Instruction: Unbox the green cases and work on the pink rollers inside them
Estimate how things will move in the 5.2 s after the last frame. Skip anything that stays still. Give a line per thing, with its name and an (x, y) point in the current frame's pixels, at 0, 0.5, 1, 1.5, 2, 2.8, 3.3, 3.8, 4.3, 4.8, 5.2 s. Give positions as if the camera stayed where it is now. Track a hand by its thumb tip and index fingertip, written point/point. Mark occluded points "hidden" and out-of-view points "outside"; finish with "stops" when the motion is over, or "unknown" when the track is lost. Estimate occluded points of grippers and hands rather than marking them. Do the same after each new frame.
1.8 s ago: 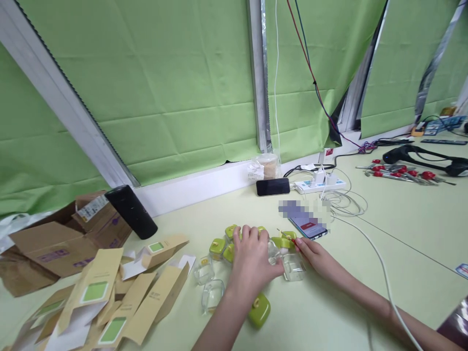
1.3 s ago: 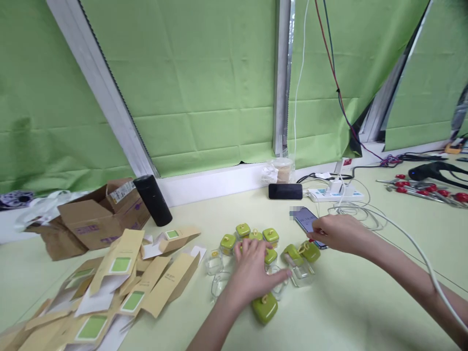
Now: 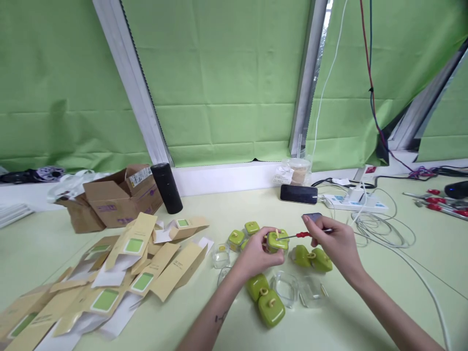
red-handled screwdriver: (298, 235) (291, 240) (291, 239) (303, 234) (302, 225) (297, 206) (261, 196) (273, 210) (264, 207) (262, 205) (245, 208)
small green lid with loop: (277, 240) (278, 245) (277, 242) (295, 240) (288, 228) (281, 245) stops
small clear case base: (277, 251) (277, 255) (274, 251) (269, 263) stops
small green lid with loop: (235, 238) (235, 238) (235, 238) (235, 238) (235, 238) (232, 219) (249, 209) (275, 227) (275, 226) stops
small clear case base: (235, 246) (235, 246) hidden hidden hidden (232, 225) (237, 219) (227, 227) hidden hidden hidden
small green lid with loop: hidden hidden hidden hidden hidden (263, 237) (263, 237) (263, 237) (265, 222) (265, 214) (263, 219)
small clear case base: hidden hidden hidden hidden hidden hidden hidden (262, 246) (265, 235) (268, 240) (268, 240)
small green lid with loop: hidden hidden hidden hidden hidden (237, 237) (237, 237) (237, 237) (237, 229) (239, 230) (241, 215)
small clear case base: hidden hidden hidden hidden hidden (236, 245) (236, 245) (236, 245) (239, 238) (239, 238) (248, 222)
left hand: (283, 254)/(282, 235) (283, 258)/(282, 235) (283, 257)/(276, 236) (279, 245)/(277, 237) (274, 218)/(273, 222) (228, 197)/(229, 206) (251, 219)/(239, 207) (231, 232)/(235, 224) (239, 222)/(238, 226) (241, 224)/(238, 227) (236, 209)/(237, 213)
right hand: (302, 220)/(316, 244) (293, 230)/(304, 248) (290, 232)/(297, 250) (303, 229)/(311, 245) (306, 221)/(306, 238) (298, 209)/(301, 221) (256, 198)/(254, 206) (270, 216)/(274, 218) (263, 215)/(268, 220) (262, 208)/(262, 204) (241, 233)/(245, 213)

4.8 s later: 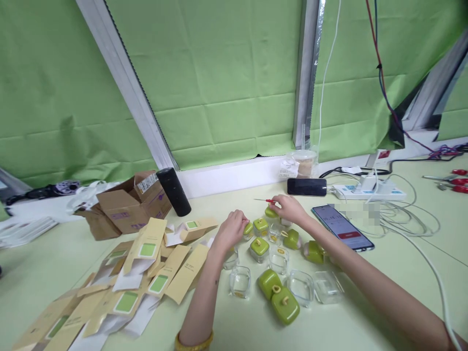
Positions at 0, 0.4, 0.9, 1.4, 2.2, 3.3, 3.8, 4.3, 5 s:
red-handled screwdriver: (268, 201) (252, 205) (250, 207) (252, 207) (261, 207) (275, 190) (308, 170) (294, 207) hidden
small green lid with loop: (272, 211) (271, 216) (269, 224) stops
small green lid with loop: (247, 228) (248, 214) (238, 224) (246, 242) hidden (244, 249) stops
small clear case base: (248, 236) (255, 220) (252, 215) (254, 215) hidden hidden hidden hidden hidden
small green lid with loop: (259, 247) (259, 247) (259, 247) (259, 247) (261, 234) hidden hidden hidden (245, 245)
small green lid with loop: (260, 225) (260, 225) (260, 225) (260, 225) (265, 221) (262, 209) (292, 188) (296, 226) (298, 228)
left hand: (248, 222)/(246, 225) (242, 208)/(243, 211) (237, 215)/(237, 218) (252, 233)/(253, 230) (259, 233)/(261, 235) (267, 227)/(252, 205) (256, 229)/(250, 215) (260, 223)/(256, 220) (243, 239)/(247, 236)
right hand: (269, 204)/(269, 200) (249, 231)/(251, 210) (253, 213)/(253, 208) (253, 215)/(252, 212) (259, 212)/(257, 208) (261, 201)/(261, 200) (293, 180)/(292, 178) (292, 214)/(297, 216) (300, 226)/(298, 223)

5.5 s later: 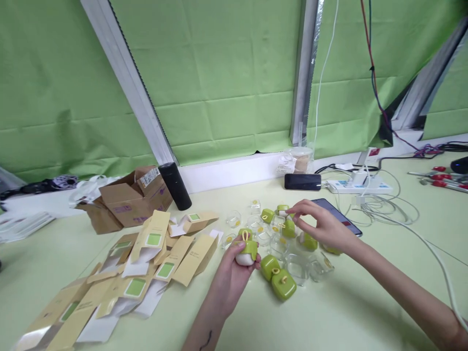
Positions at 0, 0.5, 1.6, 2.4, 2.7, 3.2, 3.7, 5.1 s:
red-handled screwdriver: hidden hidden hidden (256, 262) (262, 261) hidden hidden (260, 233)
small green lid with loop: (249, 251) (230, 245) (232, 249) (237, 254) (244, 256) (244, 256) (247, 252) (240, 239)
pale pink roller: (244, 258) (231, 254) (234, 257) (244, 263) (252, 265) (252, 266) (256, 263) hidden
left hand: (244, 242)/(246, 238) (227, 240)/(233, 238) (233, 245)/(234, 246) (246, 248)/(247, 250) (255, 254)/(252, 253) (256, 255)/(258, 259) (260, 259)/(259, 242) (253, 251)/(239, 234)
right hand: (296, 214)/(286, 210) (306, 226)/(311, 227) (309, 238)/(310, 236) (265, 273)/(256, 269) (266, 269)/(254, 252) (269, 271)/(252, 246) (272, 269)/(256, 245) (242, 246)/(240, 231)

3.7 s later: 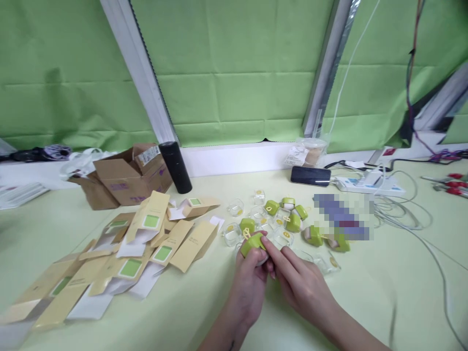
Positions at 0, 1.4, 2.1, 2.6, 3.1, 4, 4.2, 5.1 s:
red-handled screwdriver: hidden (268, 225) (269, 234) (255, 225) (266, 242) (268, 246) (267, 244) (270, 238)
small green lid with loop: (252, 245) (245, 231) (245, 237) (229, 233) (248, 235) (252, 245) (252, 244) (247, 241)
pale pink roller: (262, 257) hidden hidden (242, 259) stops
left hand: (267, 253)/(266, 235) (259, 244)/(244, 224) (254, 248)/(249, 224) (225, 225)/(235, 223) (250, 243)/(245, 226) (257, 259)/(242, 230) (260, 260)/(247, 229) (254, 252)/(244, 231)
right hand: (279, 265)/(265, 239) (248, 238)/(245, 221) (252, 246)/(244, 219) (259, 229)/(251, 224) (247, 245)/(255, 259) (246, 252)/(246, 249) (248, 253)/(251, 251) (252, 239)/(251, 243)

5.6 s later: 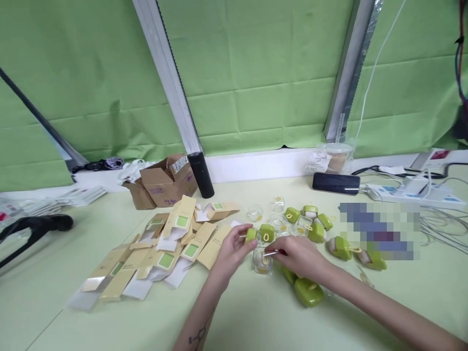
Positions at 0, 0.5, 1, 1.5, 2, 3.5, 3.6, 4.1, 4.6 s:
red-handled screwdriver: (275, 253) (286, 222) (283, 220) (280, 219) (285, 229) (263, 232) (264, 232) (266, 231) (268, 230)
small green lid with loop: (267, 233) (267, 233) (266, 232) (273, 220) (261, 228) (250, 231) (249, 231) (246, 231) (246, 228)
small green lid with loop: (251, 235) (261, 257) (233, 265) (227, 321) stops
large clear case base: (263, 261) (258, 269) (238, 267) (219, 266) stops
left hand: (257, 239)/(254, 226) (260, 271)/(271, 257) (227, 269)/(237, 250) (261, 251)/(257, 232) (268, 234)/(267, 219) (247, 225)/(252, 229) (247, 225)/(251, 230) (248, 229)/(249, 234) (255, 236)/(246, 217)
right hand: (275, 251)/(265, 255) (285, 223)/(278, 225) (265, 249)/(257, 229) (274, 229)/(267, 211) (268, 242)/(259, 218) (271, 238)/(256, 223) (277, 239)/(253, 225) (269, 240)/(251, 224) (272, 229)/(261, 223)

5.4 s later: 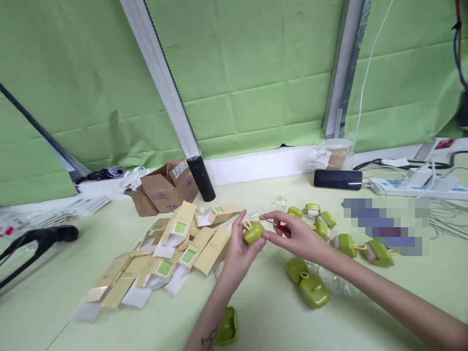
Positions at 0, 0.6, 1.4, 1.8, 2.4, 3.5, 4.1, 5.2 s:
red-handled screwdriver: (279, 227) (279, 236) (281, 232) (284, 215) (296, 217) (324, 237) (295, 252) hidden
small green lid with loop: (254, 232) (261, 229) (260, 230) (234, 222) hidden (256, 235) stops
large green lid with loop: (297, 270) (297, 270) (297, 270) (297, 270) (297, 270) (293, 245) (281, 248) (283, 250)
left hand: (265, 239)/(247, 213) (268, 238)/(255, 223) (268, 239)/(257, 221) (244, 224)/(235, 216) unknown
right hand: (264, 233)/(262, 221) (263, 238)/(265, 244) (264, 236)/(265, 239) (270, 220)/(268, 221) (289, 222)/(300, 234) (303, 234)/(300, 237) (302, 259)/(293, 255) (310, 261)/(289, 241)

